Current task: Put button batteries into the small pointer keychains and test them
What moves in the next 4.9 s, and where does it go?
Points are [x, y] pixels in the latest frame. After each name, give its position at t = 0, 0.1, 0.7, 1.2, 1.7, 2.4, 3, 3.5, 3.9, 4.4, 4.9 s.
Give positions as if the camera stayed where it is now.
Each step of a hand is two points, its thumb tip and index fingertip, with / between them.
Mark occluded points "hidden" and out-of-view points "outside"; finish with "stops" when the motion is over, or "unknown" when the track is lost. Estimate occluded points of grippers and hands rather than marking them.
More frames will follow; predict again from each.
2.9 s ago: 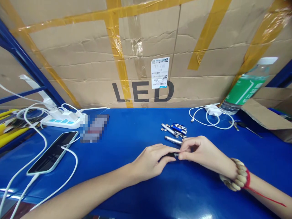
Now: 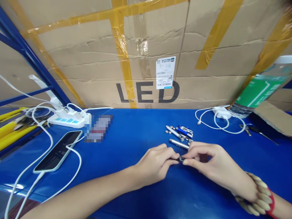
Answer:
black pointer keychain with silver end cap: [177, 159] [177, 159] [176, 155] [172, 148] [174, 154] [178, 160] [172, 148] [176, 157] [175, 157] [172, 153] [170, 149]
left hand: [175, 159]/[177, 164] [175, 159]/[177, 163] [175, 156]/[183, 155] [173, 151]/[178, 147] [174, 156]/[178, 154] [178, 162]/[185, 159] [170, 150]/[176, 152] [175, 159]/[180, 160] [176, 158]/[177, 161] [174, 154]/[178, 155] [173, 151]/[177, 149]
right hand: [180, 159]/[183, 163] [180, 159]/[184, 165] [178, 157]/[184, 165] [180, 153]/[179, 148] [180, 156]/[182, 158] [179, 163]/[188, 169] [182, 154]/[179, 148] [182, 157]/[183, 159] [183, 157]/[182, 159] [182, 152]/[180, 154] [178, 148]/[178, 150]

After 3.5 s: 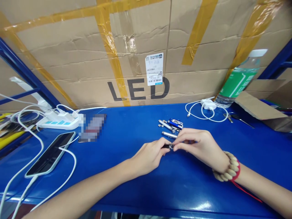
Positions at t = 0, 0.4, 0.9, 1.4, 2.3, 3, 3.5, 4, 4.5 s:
black pointer keychain with silver end cap: [167, 147] [166, 147] [164, 144] [162, 140] [164, 139] [164, 139] [167, 142] [168, 144] [168, 146]
left hand: [167, 148]/[171, 149] [167, 148]/[169, 150] [166, 144]/[169, 145] [164, 142]/[167, 139] [166, 142]/[170, 138] [163, 141]/[170, 141] [165, 143]/[172, 142] [166, 144]/[170, 148] [168, 147]/[173, 148]
right hand: [172, 146]/[173, 147] [173, 145]/[172, 148] [172, 142]/[171, 144] [169, 138]/[169, 141] [167, 140]/[172, 143] [168, 139]/[168, 135] [179, 137]/[172, 141] [175, 145]/[173, 144] [170, 148]/[174, 155]

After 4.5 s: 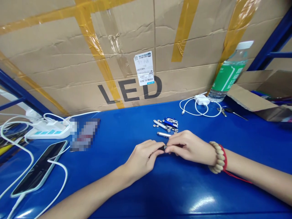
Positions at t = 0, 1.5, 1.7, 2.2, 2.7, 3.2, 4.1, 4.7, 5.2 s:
black pointer keychain with silver end cap: [162, 148] [156, 140] [156, 140] [158, 142] [159, 146] [161, 147] [157, 142] [162, 147] [162, 146]
left hand: [162, 149]/[168, 149] [156, 141]/[161, 138] [156, 142]/[161, 138] [158, 144]/[162, 142] [160, 147]/[163, 148] [162, 148]/[168, 146] [158, 143]/[164, 140] [161, 149]/[167, 147] [161, 147]/[168, 145]
right hand: [163, 150]/[169, 157] [160, 141]/[161, 141] [160, 142]/[160, 139] [160, 143]/[163, 143] [163, 144]/[165, 146] [163, 149]/[170, 151] [165, 144]/[163, 141] [162, 147]/[168, 147] [162, 147]/[167, 147]

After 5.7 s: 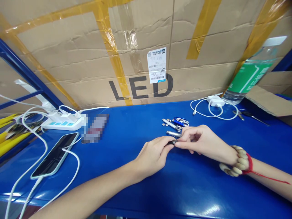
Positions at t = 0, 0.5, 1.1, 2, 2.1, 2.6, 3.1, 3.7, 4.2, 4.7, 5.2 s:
left hand: [171, 145]/[178, 142] [170, 143]/[176, 142] [171, 147]/[173, 150] [171, 147]/[172, 152] [171, 147]/[172, 152] [172, 147]/[172, 149] [172, 145]/[177, 143] [169, 141]/[173, 138] [169, 142]/[172, 144] [171, 143]/[175, 143] [170, 142]/[172, 150]
right hand: [174, 146]/[182, 148] [174, 144]/[180, 146] [178, 146]/[181, 150] [173, 151]/[186, 152] [173, 150]/[184, 151] [172, 149]/[183, 150] [171, 146]/[184, 151] [172, 141]/[175, 140] [174, 142]/[176, 143] [174, 141]/[175, 142] [181, 143]/[174, 141]

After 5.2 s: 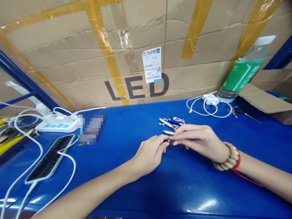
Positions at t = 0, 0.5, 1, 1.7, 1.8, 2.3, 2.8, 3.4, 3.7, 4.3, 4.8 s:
black pointer keychain with silver end cap: [167, 141] [170, 141] [169, 144] [167, 145] [167, 144] [164, 146] [162, 138] stops
left hand: [166, 141]/[168, 149] [168, 142]/[175, 145] [168, 146]/[174, 148] [168, 146]/[173, 143] [168, 146]/[173, 143] [170, 147]/[172, 146] [166, 139]/[171, 136] [165, 140]/[168, 138] [166, 141]/[168, 138] [165, 141]/[171, 138] [166, 140]/[171, 139]
right hand: [175, 142]/[169, 141] [178, 143]/[174, 142] [177, 143]/[174, 145] [168, 144]/[173, 147] [169, 145]/[173, 148] [166, 146]/[174, 151] [167, 137]/[168, 138] [167, 136]/[165, 134] [166, 136]/[167, 138] [168, 143]/[171, 142] [168, 141]/[170, 140]

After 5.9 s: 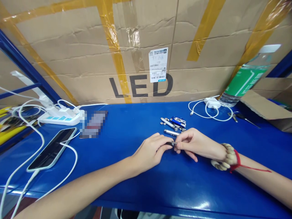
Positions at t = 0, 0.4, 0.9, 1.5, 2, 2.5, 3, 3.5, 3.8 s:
black pointer keychain with silver end cap: [170, 144] [170, 145] [168, 140] [163, 138] [167, 140] [168, 143] [166, 138] stops
left hand: [170, 144]/[175, 146] [170, 145]/[173, 147] [167, 140]/[176, 138] [167, 138]/[172, 140] [168, 142]/[173, 142] [169, 142]/[170, 146] [169, 139]/[176, 138] [165, 137]/[170, 136] [167, 139]/[172, 137]
right hand: [172, 148]/[177, 152] [172, 146]/[177, 155] [169, 139]/[175, 151] [172, 138]/[172, 136] [171, 141]/[174, 141] [170, 138]/[176, 148] [170, 135]/[175, 147] [171, 136]/[171, 136] [171, 137]/[173, 139]

